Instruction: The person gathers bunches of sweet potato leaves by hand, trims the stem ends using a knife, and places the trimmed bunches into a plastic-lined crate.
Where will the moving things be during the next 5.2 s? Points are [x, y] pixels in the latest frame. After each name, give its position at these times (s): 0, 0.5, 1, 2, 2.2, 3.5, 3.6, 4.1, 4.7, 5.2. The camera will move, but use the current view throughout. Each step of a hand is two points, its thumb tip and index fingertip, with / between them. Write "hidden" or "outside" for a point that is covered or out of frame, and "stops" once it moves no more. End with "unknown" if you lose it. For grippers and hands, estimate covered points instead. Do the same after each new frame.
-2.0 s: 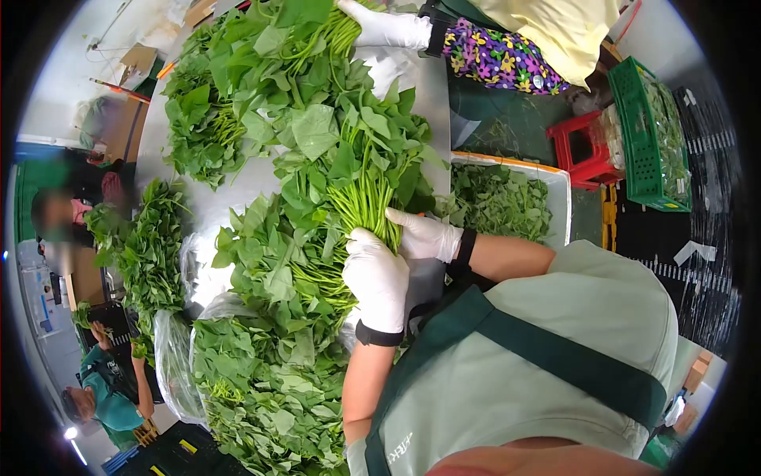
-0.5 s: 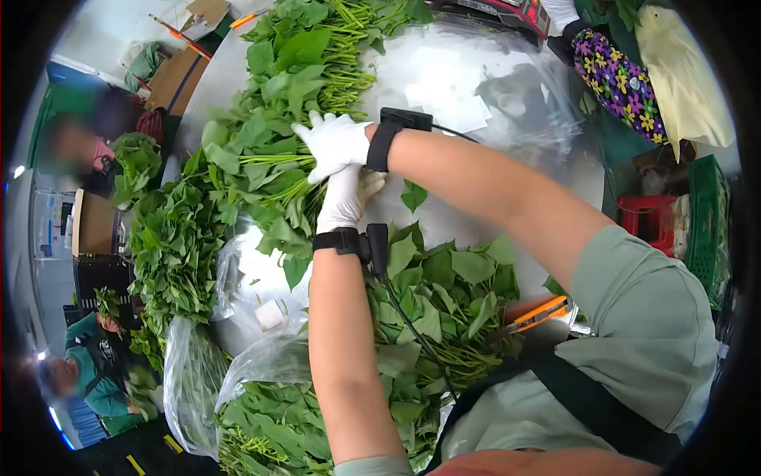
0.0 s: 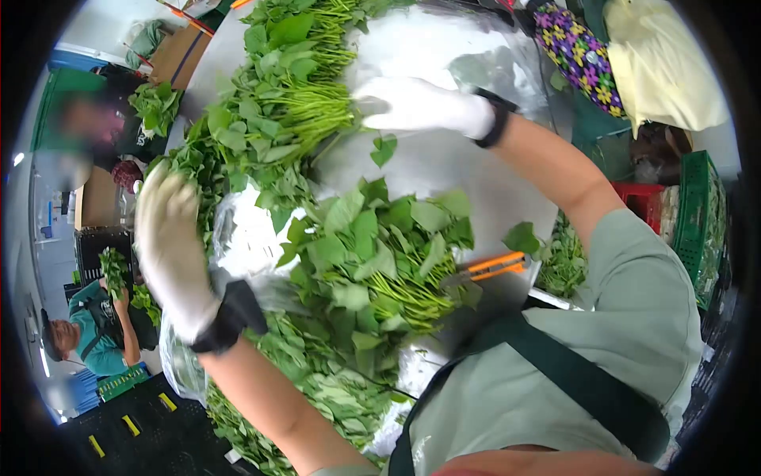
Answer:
orange utility knife: [490, 267] [479, 270] [452, 298] [480, 286] [482, 275] [534, 299] [512, 321] [473, 271] [485, 290] [568, 308]
small bunch of sweet potato leaves: hidden hidden hidden hidden hidden [444, 363] [445, 357] [388, 407] [427, 420] [401, 366]
left hand: [154, 201]/[163, 167] [379, 435]/[370, 423] [469, 405]/[460, 396] [474, 367]/[467, 356] [478, 366]/[474, 355] [482, 356]/[476, 345] [481, 354]/[477, 342] [405, 434]/[410, 439] [460, 372]/[461, 365] [411, 326]/[408, 312]
right hand: [370, 124]/[359, 98] [498, 271]/[498, 259] [455, 323]/[450, 296] [477, 301]/[468, 286] [476, 296]/[471, 289] [531, 314]/[525, 301] [508, 343]/[503, 326] [473, 284]/[472, 270] [483, 307]/[480, 294] [557, 313]/[543, 321]

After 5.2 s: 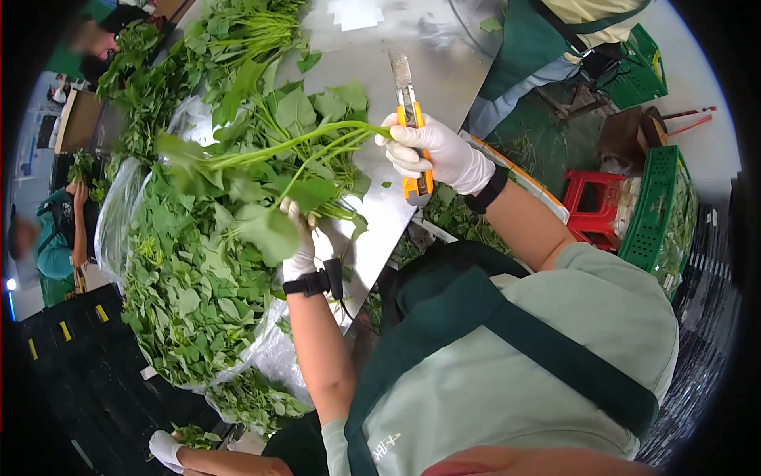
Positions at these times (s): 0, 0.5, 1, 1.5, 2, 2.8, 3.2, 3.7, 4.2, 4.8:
orange utility knife: [411, 129] [373, 203] [395, 188] [339, 207] [358, 189] [347, 216] [349, 228] [353, 202] [346, 212] [376, 233]
small bunch of sweet potato leaves: [256, 202] [281, 218] [252, 291] [258, 282] [273, 237] [268, 241] [273, 239] [271, 245] [276, 234] [244, 275]
left hand: [292, 200]/[295, 190] [329, 218]/[337, 215] [279, 265]/[289, 258] [302, 271]/[305, 260] [334, 209]/[331, 207] [319, 231]/[322, 232] [327, 236]/[330, 235] [321, 248]/[330, 243] [325, 235]/[331, 230] [309, 251]/[305, 247]
right hand: [393, 127]/[382, 141] [362, 215]/[354, 199] [395, 196]/[388, 188] [337, 217]/[345, 211] [354, 198]/[358, 194] [338, 230]/[334, 212] [346, 239]/[341, 225] [351, 213]/[353, 203] [339, 234]/[341, 229] [378, 244]/[371, 233]

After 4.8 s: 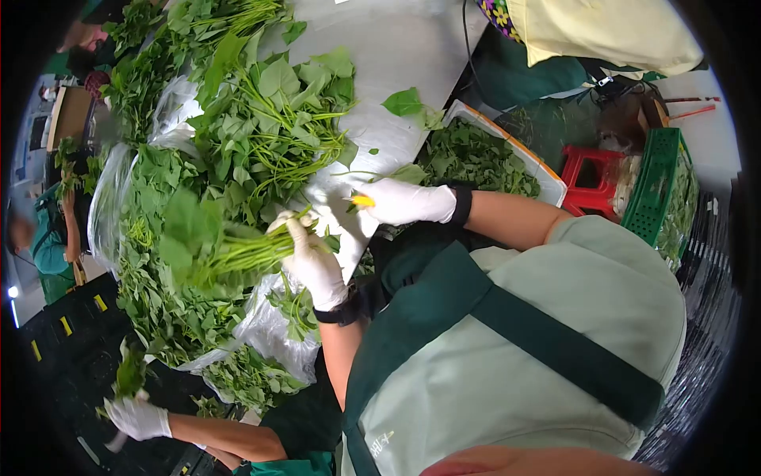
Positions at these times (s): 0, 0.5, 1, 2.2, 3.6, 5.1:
orange utility knife: [363, 201] [320, 137] [342, 154] [320, 192] [351, 178] [334, 155]
small bunch of sweet potato leaves: [226, 248] [239, 245] [215, 195] [225, 237] [237, 242] [215, 197]
left hand: [290, 220]/[287, 216] [276, 232]/[290, 243] [279, 172]/[289, 169] [280, 224]/[270, 198] [284, 246]/[288, 226] [259, 198]/[265, 184]
right hand: [364, 212]/[357, 201] [314, 148]/[316, 134] [337, 166]/[335, 154] [309, 212]/[317, 217] [349, 189]/[355, 185] [315, 170]/[311, 176]

